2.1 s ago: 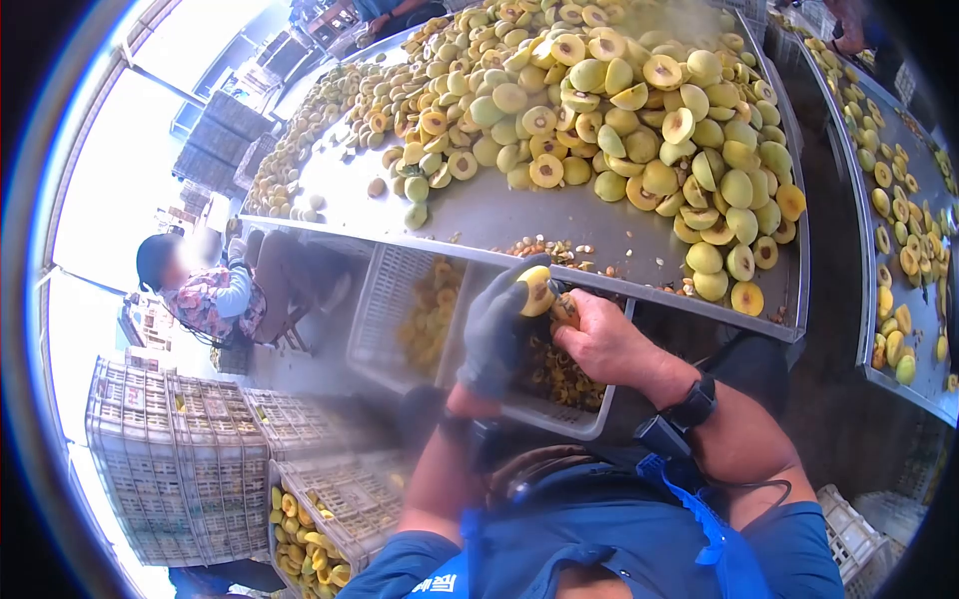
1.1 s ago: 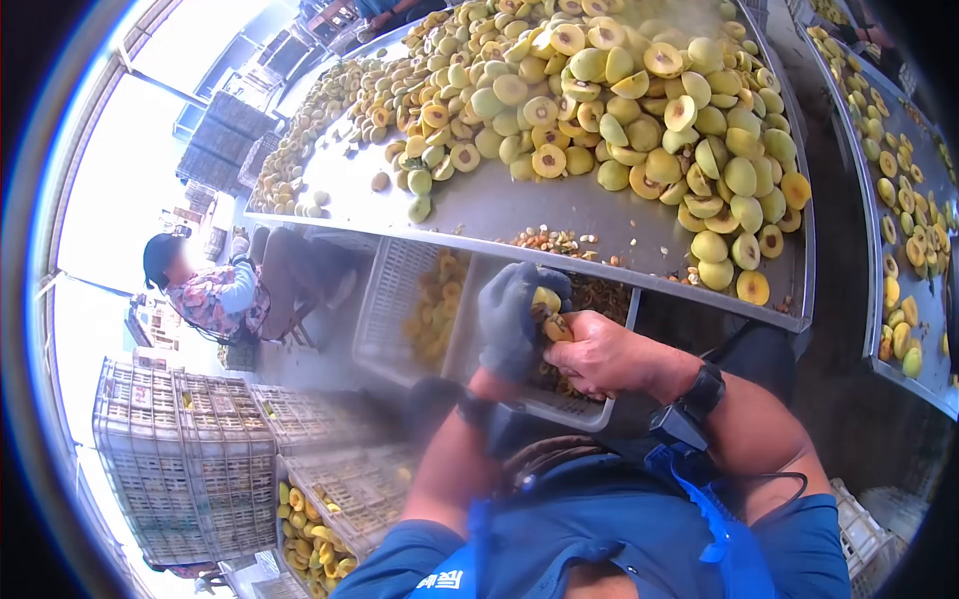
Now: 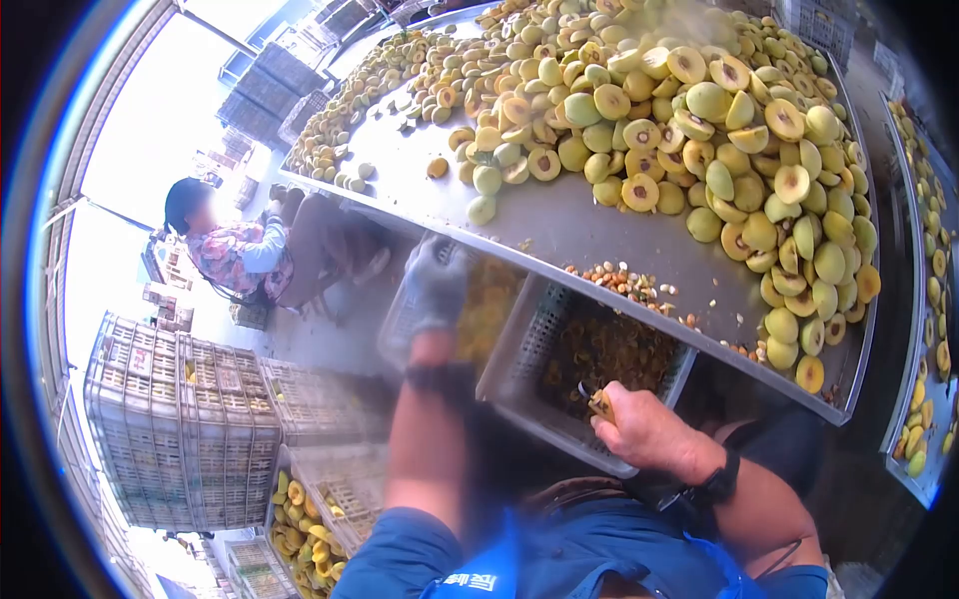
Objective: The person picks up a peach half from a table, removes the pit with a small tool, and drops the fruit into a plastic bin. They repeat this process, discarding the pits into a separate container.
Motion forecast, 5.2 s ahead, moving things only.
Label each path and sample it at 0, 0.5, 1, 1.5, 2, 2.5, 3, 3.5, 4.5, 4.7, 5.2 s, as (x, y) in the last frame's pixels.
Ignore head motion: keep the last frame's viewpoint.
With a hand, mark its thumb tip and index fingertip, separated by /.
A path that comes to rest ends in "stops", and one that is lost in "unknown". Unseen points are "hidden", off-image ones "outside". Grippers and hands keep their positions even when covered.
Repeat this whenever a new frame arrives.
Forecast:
small pitting tool with wooden handle: (599, 404) (623, 362) (666, 362) (658, 365) (647, 379) (643, 399) (647, 403) (640, 405) (616, 387) (622, 376) (631, 373)
pale green peach half: (481, 210) (542, 224) (643, 336) (638, 348) (626, 357) (631, 364) (638, 367) (637, 373) hidden hidden hidden
yellow peach half: (598, 168) (598, 168) (598, 168) (598, 168) (598, 168) (598, 168) (598, 168) (598, 168) (598, 168) (596, 160) (576, 223)
left hand: (458, 248)/(443, 241) (528, 224)/(541, 206) (642, 367)/(642, 294) (627, 353)/(645, 312) (612, 355)/(628, 332) (621, 331)/(640, 339) (627, 337)/(639, 337) (630, 353)/(641, 346) (576, 203)/(562, 188) (609, 163)/(585, 154) (566, 219)/(573, 217)
right hand: (596, 422)/(613, 408) (609, 380)/(625, 377) (644, 382)/(637, 374) (655, 387)/(665, 369) (646, 402)/(646, 386) (627, 432)/(610, 413) (628, 436)/(619, 413) (623, 429)/(626, 436) (613, 409)/(622, 367) (626, 401)/(630, 351) (638, 396)/(639, 341)

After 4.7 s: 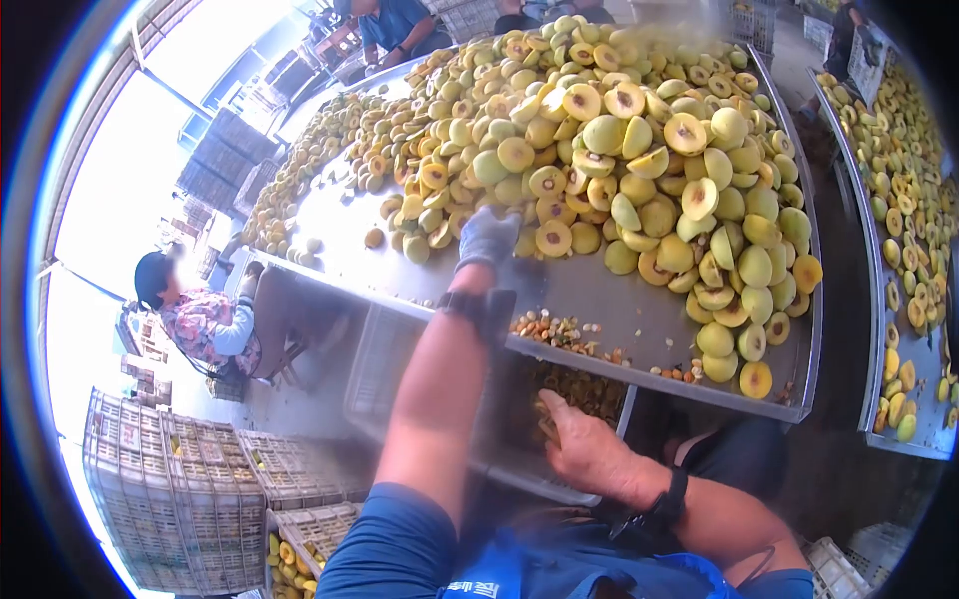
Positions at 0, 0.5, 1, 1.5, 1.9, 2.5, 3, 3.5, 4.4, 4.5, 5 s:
small pitting tool with wooden handle: (545, 419) (554, 415) (547, 431) (545, 426) (541, 432) (533, 466) (540, 431) (550, 416) (548, 425) (553, 417) (596, 365)
yellow peach half: (508, 214) (486, 285) (500, 401) (499, 415) (522, 411) (530, 440) (509, 418) (509, 432) hidden hidden hidden
yellow peach half with dark pit: (553, 238) (553, 238) (553, 238) (553, 238) (553, 238) (553, 238) (553, 238) (553, 238) (553, 238) (553, 238) (557, 297)
left hand: (518, 216)/(497, 211) (472, 283)/(482, 278) (493, 409)/(497, 378) (486, 420)/(501, 390) (509, 416)/(518, 390) (514, 424)/(545, 409) (496, 403)/(511, 384) (499, 411)/(509, 398) (481, 289)/(470, 272) (534, 249)/(517, 225) (558, 303)/(554, 274)
right hand: (552, 442)/(551, 394) (563, 435)/(559, 385) (542, 453)/(545, 424) (534, 449)/(546, 434) (529, 453)/(528, 431) (523, 489)/(541, 491) (527, 448)/(540, 434) (539, 432)/(555, 418) (551, 442)/(563, 429) (554, 433)/(568, 419) (593, 382)/(605, 368)

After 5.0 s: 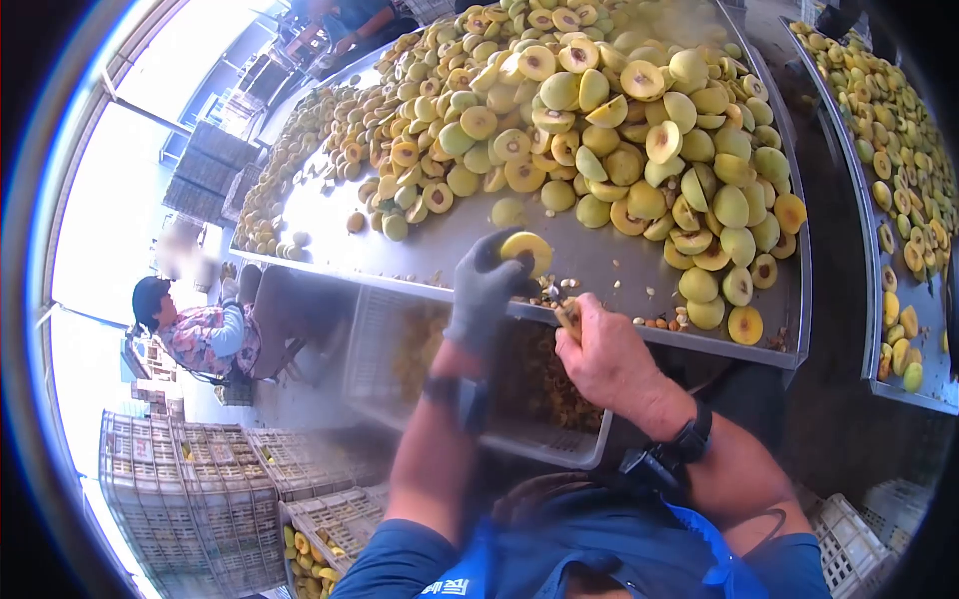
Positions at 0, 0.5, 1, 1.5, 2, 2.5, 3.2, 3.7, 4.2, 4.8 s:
small pitting tool with wooden handle: (568, 316) (555, 347) (542, 365) (527, 405) (497, 458) (525, 409) (525, 390) (532, 380) (539, 377) (569, 351)
yellow peach half with dark pit: (524, 253) (536, 319) (527, 331) (528, 377) (508, 421) (445, 386) hidden hidden hidden hidden
yellow-green peach half: (508, 213) (508, 213) (508, 213) (508, 213) (508, 213) (508, 213) (507, 206) (529, 263) (545, 265) (541, 275)
left hand: (524, 257)/(520, 231) (538, 331)/(531, 309) (512, 332)/(519, 314) (515, 336)/(536, 344) (504, 389)/(519, 394) (432, 371)/(448, 359) (514, 213)/(500, 192) (505, 257)/(503, 251) (557, 275)/(536, 255) (549, 285)/(547, 267)
right hand: (565, 333)/(577, 319) (551, 362)/(560, 343) (522, 377)/(527, 353) (519, 427)/(536, 434) (496, 482)/(489, 478) (528, 426)/(531, 410) (529, 406)/(539, 390) (537, 400)/(549, 382) (547, 397)/(558, 376) (569, 369)/(584, 355)

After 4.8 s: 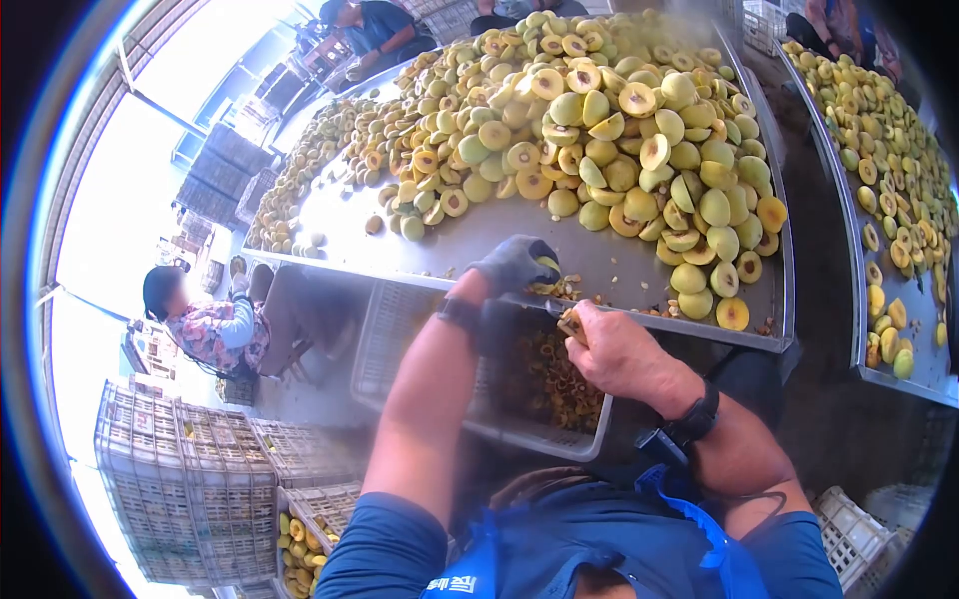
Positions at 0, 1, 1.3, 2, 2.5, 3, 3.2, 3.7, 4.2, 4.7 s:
small pitting tool with wooden handle: (571, 323) (538, 375) (533, 373) (550, 335) (556, 325) (567, 311) (550, 339) (544, 345) (546, 345) (537, 364)
yellow-green peach half: (547, 268) (493, 370) (490, 377) hidden hidden hidden hidden hidden hidden hidden
large yellow peach half: (533, 183) (533, 183) (533, 183) (533, 183) (534, 186) (538, 292) (527, 315) (512, 329) (504, 338) (514, 358)
left hand: (553, 276)/(552, 262) (486, 348)/(505, 328) (485, 350)/(499, 333) (527, 186)/(510, 184) (543, 185)/(528, 171) (536, 310)/(520, 265) (529, 323)/(512, 277) (506, 339)/(503, 292) (488, 331)/(500, 298) (500, 333)/(520, 320)
right hand: (571, 338)/(584, 327) (539, 398)/(540, 381) (531, 393)/(537, 381) (549, 353)/(561, 339) (557, 341)/(571, 326) (567, 326)/(575, 309) (545, 354)/(546, 335) (531, 364)/(519, 360) (546, 361)/(544, 340) (547, 383)/(546, 360)

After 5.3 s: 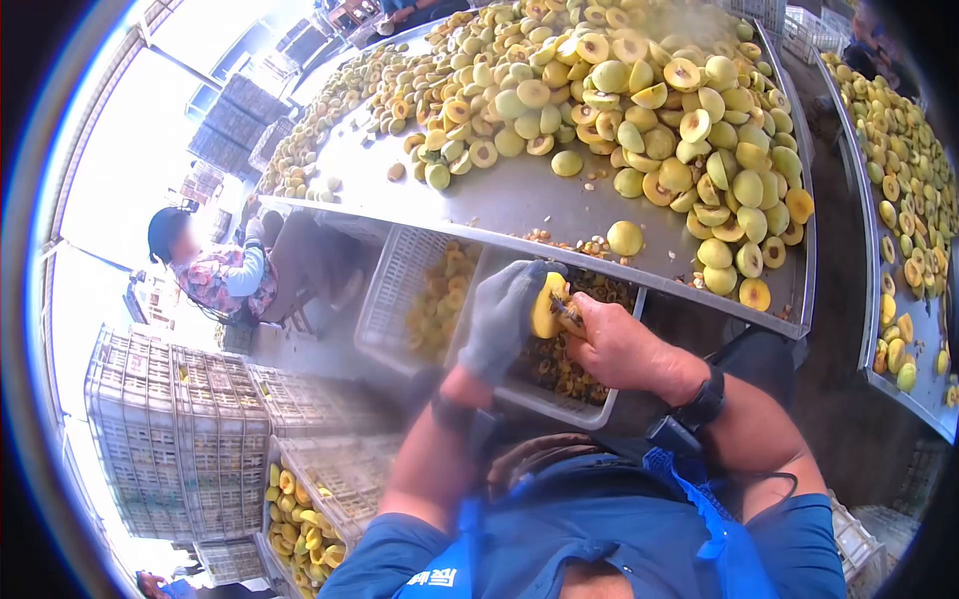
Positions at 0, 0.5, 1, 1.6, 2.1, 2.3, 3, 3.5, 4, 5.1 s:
small pitting tool with wooden handle: (569, 316) (574, 302) (569, 307) (568, 306) (560, 339) (561, 329) (556, 344) (554, 352) (568, 327) (597, 290)
large yellow peach half: (548, 304) (546, 291) (552, 303) (546, 309) (564, 325) (565, 299) (557, 310) (506, 295) hidden hidden
yellow-green peach half: (625, 238) (625, 238) (625, 238) (625, 238) (625, 238) (625, 238) (625, 238) (625, 238) (625, 238) (574, 271)
left hand: (536, 276)/(552, 263) (525, 272)/(537, 251) (543, 281)/(541, 265) (533, 272)/(543, 274) (573, 295)/(559, 299) (563, 272)/(562, 266) (550, 283)/(561, 281) (518, 294)/(486, 259) (468, 228)/(449, 209) (565, 262)/(584, 237)
right hand: (571, 336)/(564, 314) (575, 321)/(582, 298) (575, 331)/(582, 311) (575, 326)/(581, 303) (563, 362)/(561, 338) (566, 347)/(564, 331) (547, 379)/(562, 383) (544, 378)/(553, 376) (559, 346)/(568, 339) (581, 311)/(560, 297)

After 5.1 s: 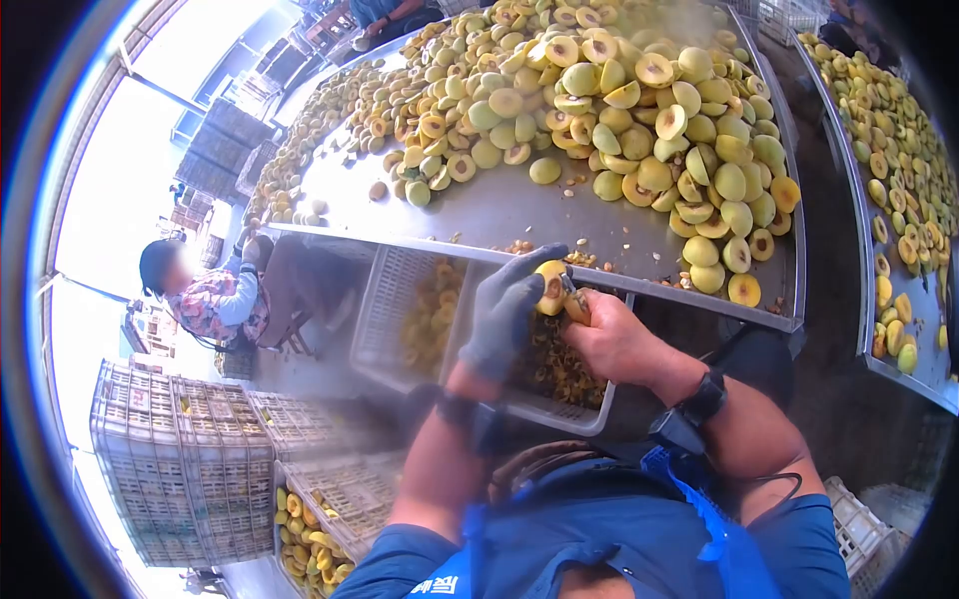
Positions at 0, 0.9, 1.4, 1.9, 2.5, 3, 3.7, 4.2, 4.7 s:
small pitting tool with wooden handle: (575, 304) (546, 359) (547, 342) (586, 278) (605, 247) (584, 278) (559, 328) (552, 330) (541, 340)
yellow-green peach half: (550, 288) (555, 325) hidden hidden hidden hidden hidden hidden hidden
yellow-green peach half with pit: hidden hidden hidden (557, 109) (571, 204) (560, 256) (560, 301) (553, 302) (540, 311)
left hand: (541, 279)/(559, 250) (555, 298)/(570, 302) (408, 285)/(402, 278) (561, 110)/(541, 93) (569, 212)/(567, 178) (557, 272)/(555, 233) (546, 267)/(548, 269) (534, 276)/(538, 275) (526, 281)/(534, 285)
right hand: (560, 327)/(539, 314) (540, 384)/(547, 386) (536, 374)/(545, 370) (566, 290)/(565, 296) (596, 258)/(604, 255) (587, 293)/(593, 278) (535, 339)/(533, 341) (527, 345)/(526, 336) (523, 363)/(520, 356)

